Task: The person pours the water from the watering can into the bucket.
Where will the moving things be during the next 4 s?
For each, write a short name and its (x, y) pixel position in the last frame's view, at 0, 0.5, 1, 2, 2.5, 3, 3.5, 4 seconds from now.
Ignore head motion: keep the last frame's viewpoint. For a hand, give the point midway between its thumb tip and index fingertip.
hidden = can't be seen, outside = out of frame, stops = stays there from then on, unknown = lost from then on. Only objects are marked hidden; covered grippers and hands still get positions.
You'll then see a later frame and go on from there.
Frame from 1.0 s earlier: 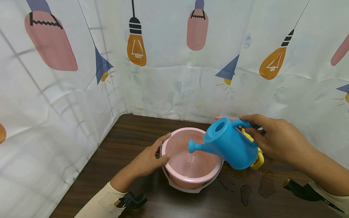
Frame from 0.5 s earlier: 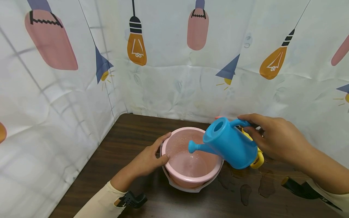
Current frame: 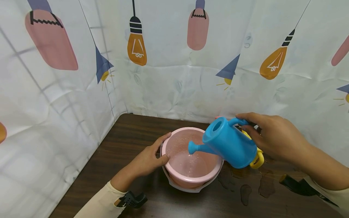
blue watering can: (230, 143) (229, 143) (227, 143) (222, 143) (221, 144) (219, 144) (217, 145) (222, 144)
right hand: (237, 125) (233, 124) (230, 124) (218, 123) (213, 125) (210, 127) (206, 128) (217, 127)

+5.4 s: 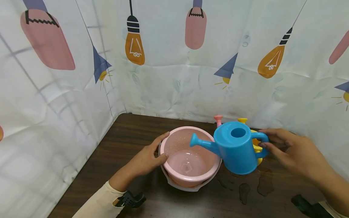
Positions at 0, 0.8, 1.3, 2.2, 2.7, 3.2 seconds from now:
blue watering can: (236, 148) (255, 148) (273, 151) (295, 151) (292, 149) (285, 149)
right hand: (260, 141) (282, 150) (301, 156) (326, 160) (318, 163) (304, 165)

